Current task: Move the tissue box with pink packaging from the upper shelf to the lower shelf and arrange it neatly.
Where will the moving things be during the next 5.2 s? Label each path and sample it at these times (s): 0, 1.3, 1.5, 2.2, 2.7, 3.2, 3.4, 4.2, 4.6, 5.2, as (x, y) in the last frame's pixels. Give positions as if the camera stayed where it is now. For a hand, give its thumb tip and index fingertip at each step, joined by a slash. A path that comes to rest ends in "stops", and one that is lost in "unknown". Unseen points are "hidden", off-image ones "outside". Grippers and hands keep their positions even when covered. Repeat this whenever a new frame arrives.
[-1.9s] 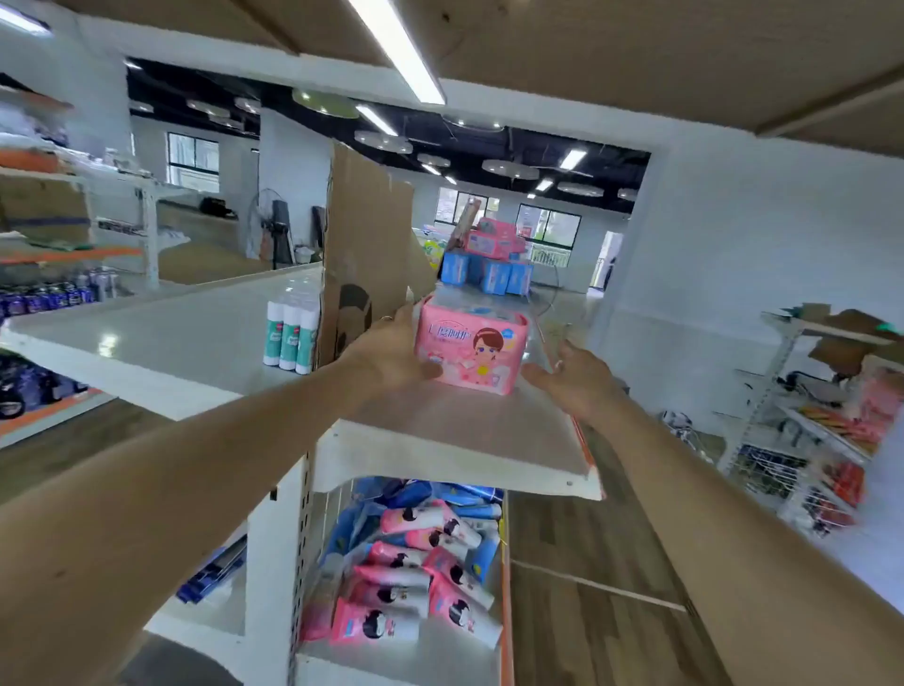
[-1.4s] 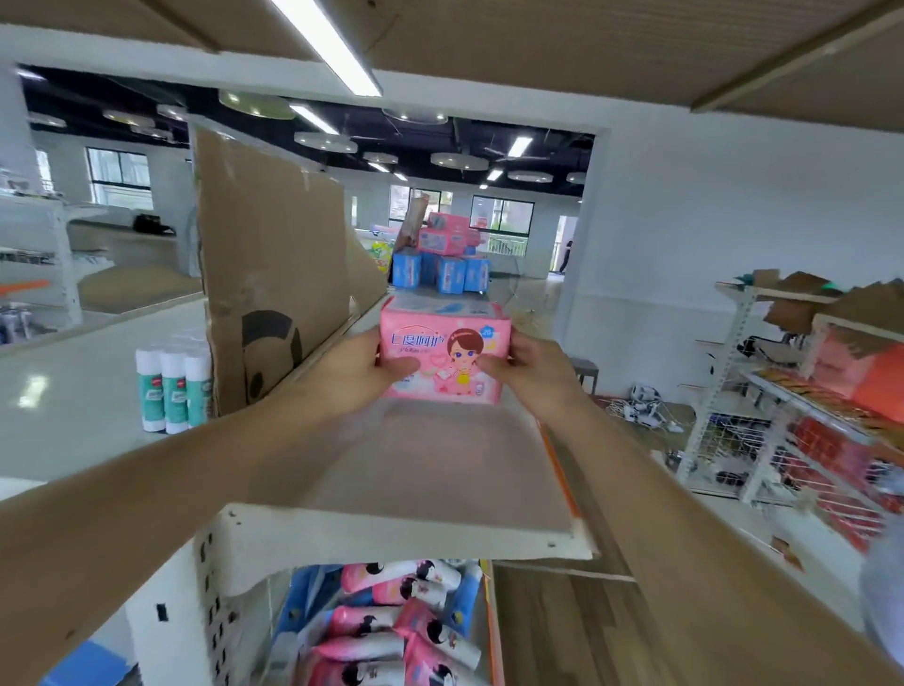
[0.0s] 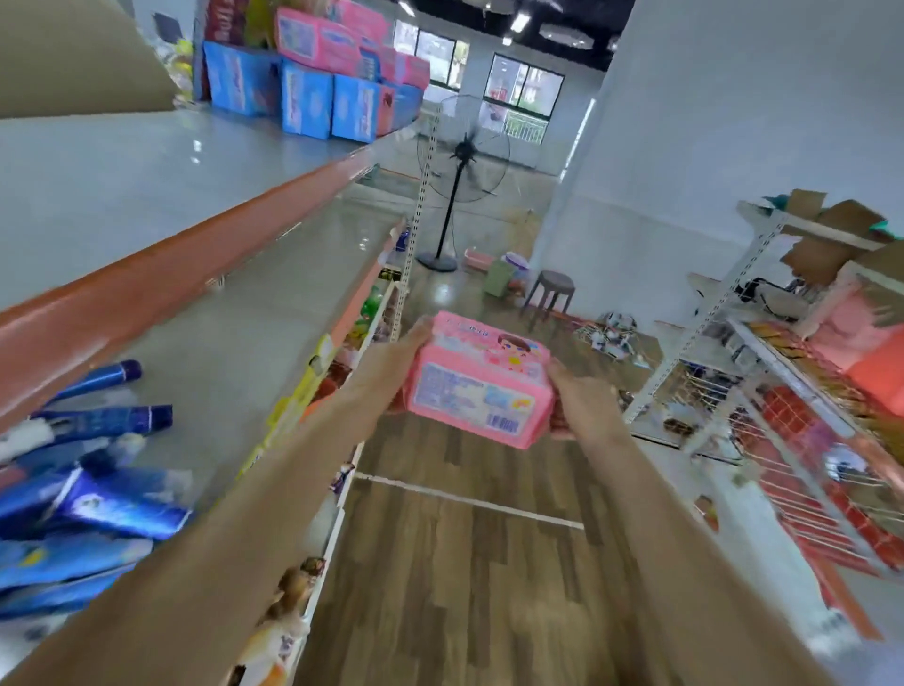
pink tissue pack: (480, 382) (523, 243) (502, 235) (451, 197) (445, 189) (430, 182) (414, 185) (371, 188) (357, 186) (346, 189)
left hand: (431, 322)/(431, 360) (516, 246)/(513, 237) (493, 238)/(489, 229) (443, 207)/(435, 196) (443, 197)/(437, 187) (432, 189)/(426, 179) (415, 194)/(404, 184) (374, 197)/(357, 188) (361, 194)/(345, 186) (347, 195)/(333, 188)
right hand: (541, 361)/(533, 402) (540, 243)/(537, 240) (518, 234)/(516, 230) (465, 194)/(462, 187) (456, 189)/(450, 182) (437, 186)/(435, 176) (424, 186)/(417, 181) (379, 190)/(378, 186) (366, 188)/(358, 178) (354, 190)/(350, 186)

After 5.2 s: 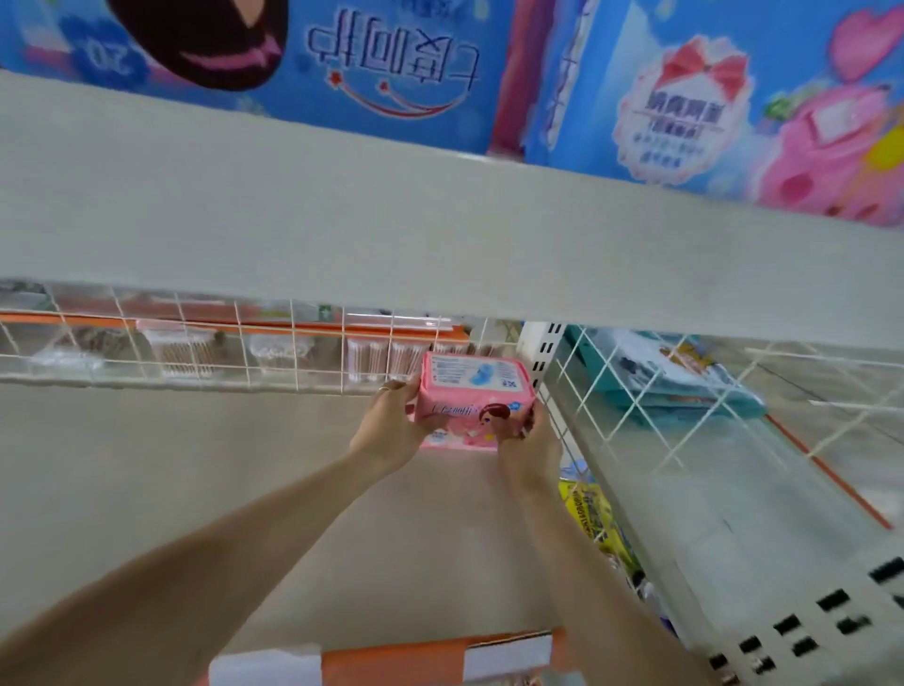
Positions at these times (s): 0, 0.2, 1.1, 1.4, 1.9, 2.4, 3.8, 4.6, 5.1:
left hand: (447, 417)/(435, 378) (451, 412)/(439, 376) (444, 428)/(421, 382) (431, 452)/(410, 369) (369, 537)/(377, 427) (382, 624)/(382, 455) unknown
right hand: (498, 418)/(512, 403) (500, 410)/(513, 395) (495, 409)/(518, 379) (471, 418)/(520, 369) (422, 484)/(485, 421) (461, 575)/(530, 470) unknown

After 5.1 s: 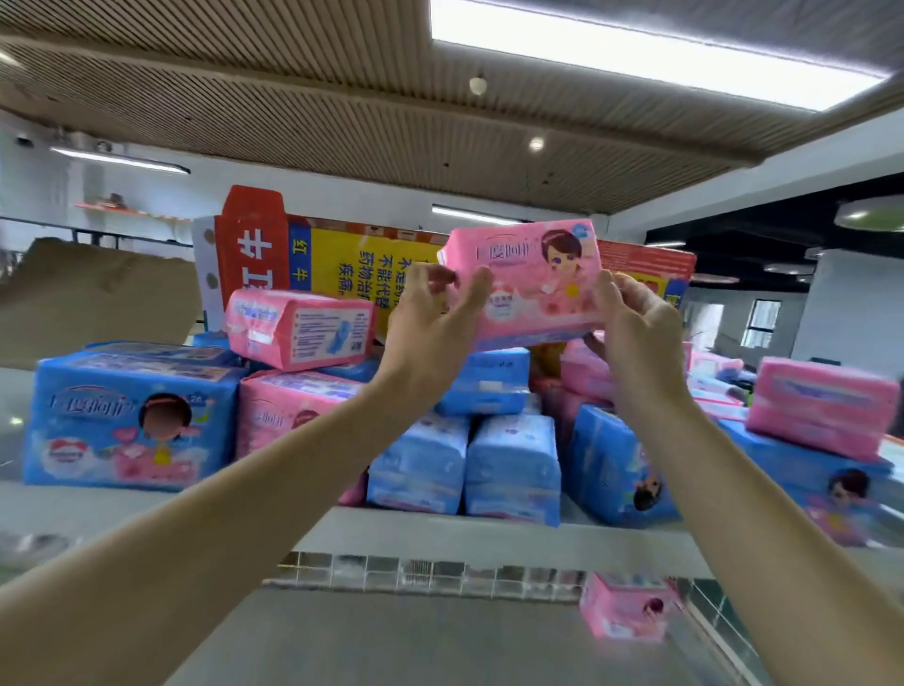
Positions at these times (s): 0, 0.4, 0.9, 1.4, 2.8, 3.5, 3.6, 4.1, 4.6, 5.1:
pink tissue pack: (523, 283) (839, 550) outside outside outside outside (577, 677) (559, 632) (556, 612) (559, 597)
left hand: (484, 266)/(464, 281) (728, 484)/(626, 419) outside outside outside outside outside/(543, 669) (543, 657)/(527, 617) (540, 634)/(522, 600) (544, 616)/(527, 593)
right hand: (593, 271)/(577, 283) (851, 503)/(811, 523) outside outside outside outside/(628, 685) outside/(613, 673) (592, 661)/(586, 642) (582, 629)/(617, 610) (584, 616)/(645, 598)

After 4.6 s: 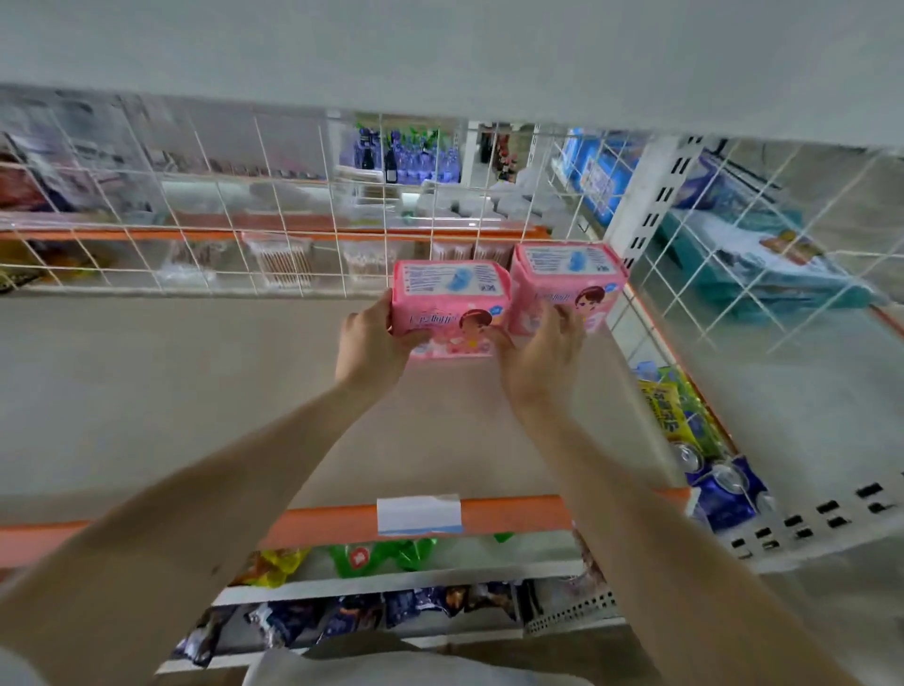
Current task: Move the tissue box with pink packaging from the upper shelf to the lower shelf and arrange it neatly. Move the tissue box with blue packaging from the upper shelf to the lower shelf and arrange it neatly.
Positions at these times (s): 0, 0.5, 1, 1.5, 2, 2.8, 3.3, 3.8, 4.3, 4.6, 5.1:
pink tissue pack: (451, 307) (463, 291) (463, 284) (457, 289) stops
left hand: (430, 332)/(410, 295) (442, 312)/(424, 288) (444, 305)/(425, 284) (433, 311)/(391, 269) (420, 394)/(407, 327) outside/(414, 540) outside unknown
right hand: (484, 324)/(540, 301) (495, 310)/(583, 287) (502, 300)/(577, 286) (506, 341)/(593, 300) (473, 377)/(545, 322) (565, 649)/(664, 509) outside unknown

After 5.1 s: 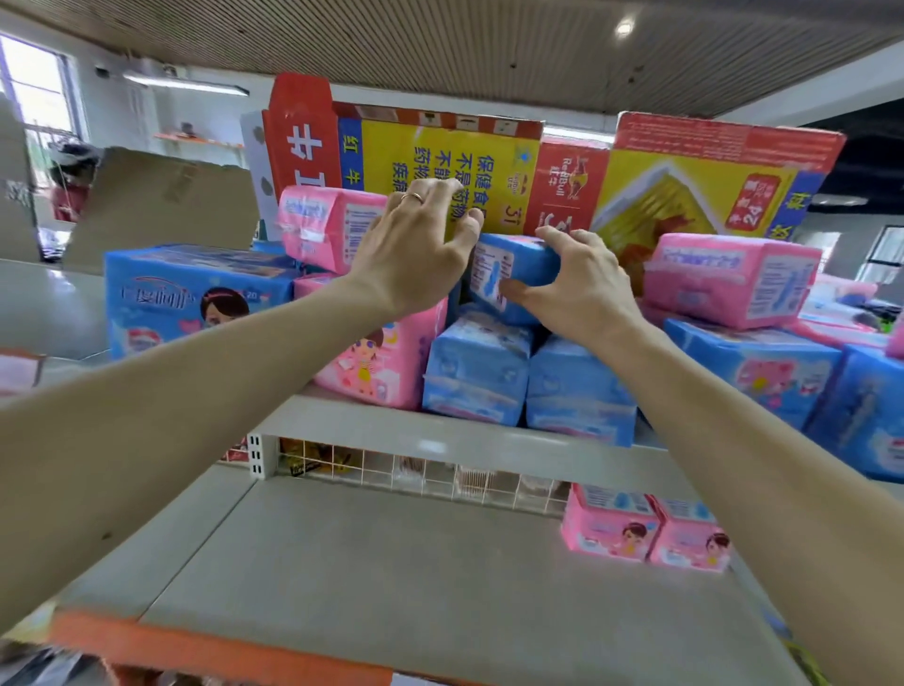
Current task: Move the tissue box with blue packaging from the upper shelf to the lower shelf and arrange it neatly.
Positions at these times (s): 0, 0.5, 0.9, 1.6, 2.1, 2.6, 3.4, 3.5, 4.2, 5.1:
blue tissue pack: (511, 277) (632, 269) (880, 520) outside outside outside outside outside (255, 609) (284, 496)
left hand: (474, 209)/(457, 180) (568, 319)/(505, 183) (888, 549)/(755, 383) outside outside outside outside/(421, 671) outside/(375, 649) (210, 633)/(209, 600) (254, 508)/(252, 499)
right hand: (503, 277)/(541, 224) (719, 219)/(709, 218) outside outside outside outside outside/(523, 678) outside/(483, 653) (281, 652)/(326, 577) (313, 507)/(326, 481)

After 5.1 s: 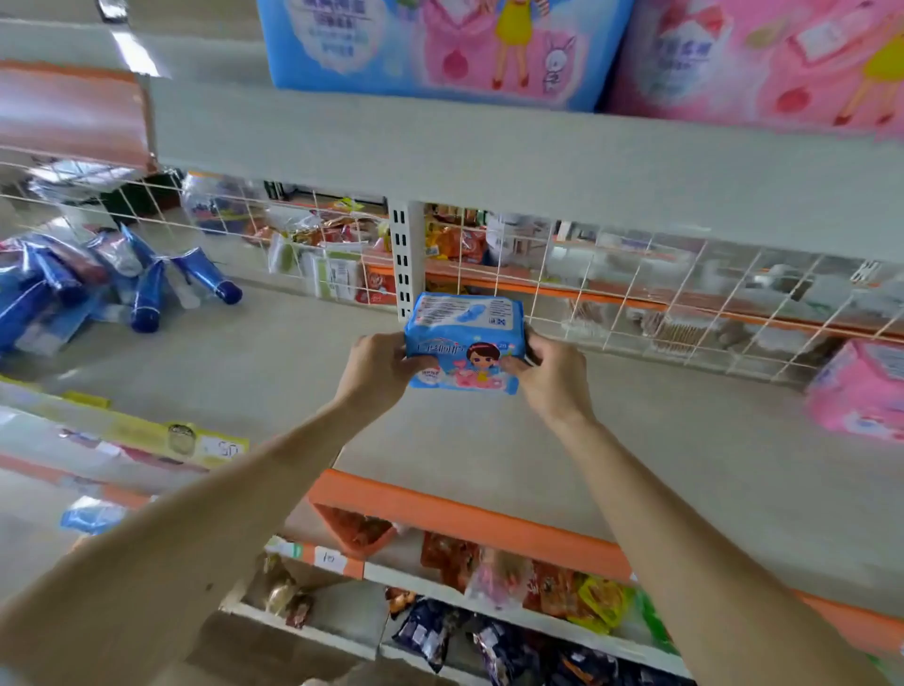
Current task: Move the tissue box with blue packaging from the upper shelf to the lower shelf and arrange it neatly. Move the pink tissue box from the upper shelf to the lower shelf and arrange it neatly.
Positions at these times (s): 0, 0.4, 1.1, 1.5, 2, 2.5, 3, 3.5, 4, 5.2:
blue tissue pack: (465, 344) (457, 334) (460, 311) stops
left hand: (430, 357)/(423, 346) (417, 342)/(416, 333) (429, 317)/(409, 319) (411, 327)/(391, 337) (429, 393)/(432, 338) (562, 532)/(546, 424) outside unknown
right hand: (502, 358)/(511, 328) (484, 348)/(491, 332) (485, 326)/(492, 332) (479, 349)/(528, 325) (465, 383)/(509, 335) (622, 540)/(691, 441) unknown

